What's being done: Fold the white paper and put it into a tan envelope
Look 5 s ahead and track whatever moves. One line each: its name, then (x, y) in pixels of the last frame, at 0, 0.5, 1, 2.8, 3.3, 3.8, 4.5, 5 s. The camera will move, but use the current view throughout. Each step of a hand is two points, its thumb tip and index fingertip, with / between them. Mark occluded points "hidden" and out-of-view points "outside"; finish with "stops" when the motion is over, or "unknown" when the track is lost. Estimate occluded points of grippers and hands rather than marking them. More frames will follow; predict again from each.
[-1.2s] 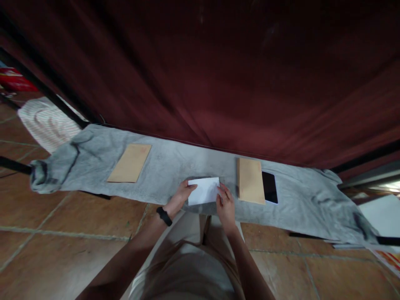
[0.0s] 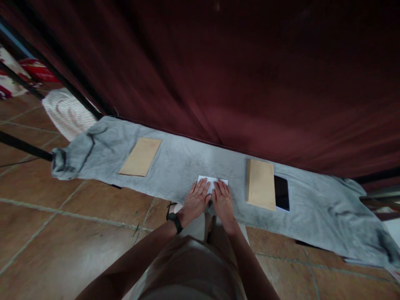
tan envelope: (141, 157) (141, 157) (141, 157) (143, 154) (141, 152) (170, 167) stops
left hand: (208, 196)/(210, 184) (208, 196)/(209, 183) (207, 198)/(208, 186) (142, 163)/(133, 160) (129, 157)/(129, 153) (178, 176)/(171, 178) (177, 177)/(173, 178) (201, 198)/(204, 191)

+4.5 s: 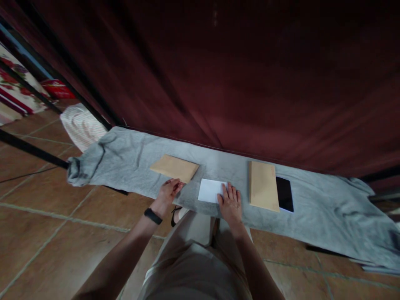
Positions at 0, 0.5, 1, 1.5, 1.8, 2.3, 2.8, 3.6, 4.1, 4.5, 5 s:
folded white paper: (214, 192) (214, 192) (214, 192) (214, 192) (214, 192) (214, 192) (214, 192) (218, 191) (225, 190) stops
left hand: (181, 181)/(177, 181) (204, 200)/(207, 193) (213, 196)/(212, 185) (210, 196)/(210, 184) (206, 202)/(203, 188) (211, 204)/(211, 194) (210, 188)/(212, 181) (210, 184)/(211, 184) (214, 196)/(211, 192) (205, 192)/(206, 185) (194, 186)/(194, 183)
right hand: (220, 196)/(223, 185) (220, 196)/(223, 185) (221, 196)/(224, 185) (217, 195)/(218, 184) (220, 195)/(223, 184) (220, 195)/(223, 184) (220, 195)/(223, 184) (229, 192)/(235, 182) (235, 195)/(234, 193) (234, 197)/(232, 195) (234, 198)/(237, 189)

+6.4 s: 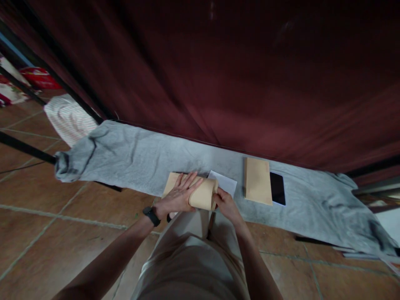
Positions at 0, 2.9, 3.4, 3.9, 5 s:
tan envelope: (191, 191) (207, 214) (192, 190) (194, 188) (208, 233)
left hand: (194, 208)/(202, 180) (205, 231)/(225, 218) (194, 201)/(199, 184) (194, 203)/(186, 171) (209, 253)/(228, 236)
right hand: (214, 196)/(209, 195) (198, 221)/(197, 209) (211, 204)/(204, 197) (227, 232)/(215, 211) unknown

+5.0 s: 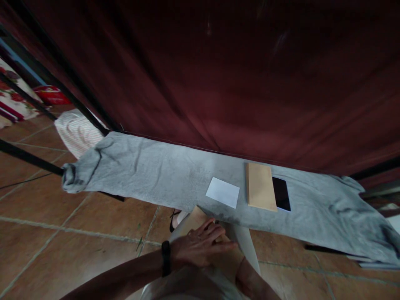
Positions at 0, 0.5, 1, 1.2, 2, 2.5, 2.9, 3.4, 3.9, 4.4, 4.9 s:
tan envelope: (212, 242) (217, 243) (199, 208) (188, 190) (181, 181) stops
left hand: (215, 263)/(233, 245) (214, 265)/(237, 251) (196, 221)/(214, 204) (188, 204)/(198, 180) (179, 197)/(193, 173) (201, 203)/(216, 194) (215, 211)/(223, 204) (215, 213)/(223, 205) (224, 214)/(222, 199) (221, 196)/(224, 184) (219, 196)/(222, 183)

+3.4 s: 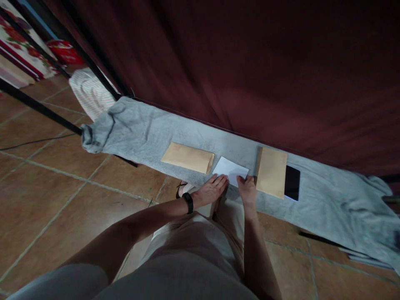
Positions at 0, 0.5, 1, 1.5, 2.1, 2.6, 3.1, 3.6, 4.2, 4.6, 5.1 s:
left hand: (219, 190)/(228, 185) (227, 192)/(228, 179) (227, 175)/(231, 165) (225, 175)/(230, 163) (226, 180)/(225, 167) (217, 184)/(221, 176) (218, 178)/(226, 176) (223, 169)/(227, 168) (225, 169)/(221, 172) (221, 174)/(220, 167) (232, 188)/(236, 177)
right hand: (240, 178)/(243, 178) (244, 176)/(246, 173) (234, 176)/(236, 168) (230, 172)/(231, 164) (233, 175)/(236, 165) (232, 175)/(236, 165) (232, 174)/(236, 165) (240, 178)/(240, 169) (253, 175)/(249, 177) (244, 180)/(246, 176) (244, 181)/(248, 173)

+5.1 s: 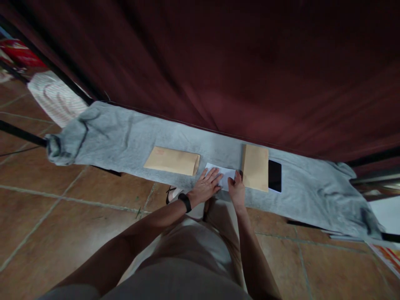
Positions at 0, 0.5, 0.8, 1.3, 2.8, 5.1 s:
tan envelope: (173, 161) (173, 161) (173, 161) (173, 161) (175, 160) (216, 222)
left hand: (220, 187)/(223, 176) (221, 189)/(223, 177) (218, 193)/(220, 179) (214, 194)/(215, 179) (182, 174)/(188, 149) (194, 211)/(221, 218)
right hand: (231, 179)/(234, 171) (230, 182)/(228, 175) (231, 181)/(228, 174) (224, 180)/(223, 172) (220, 180)/(223, 171) unknown

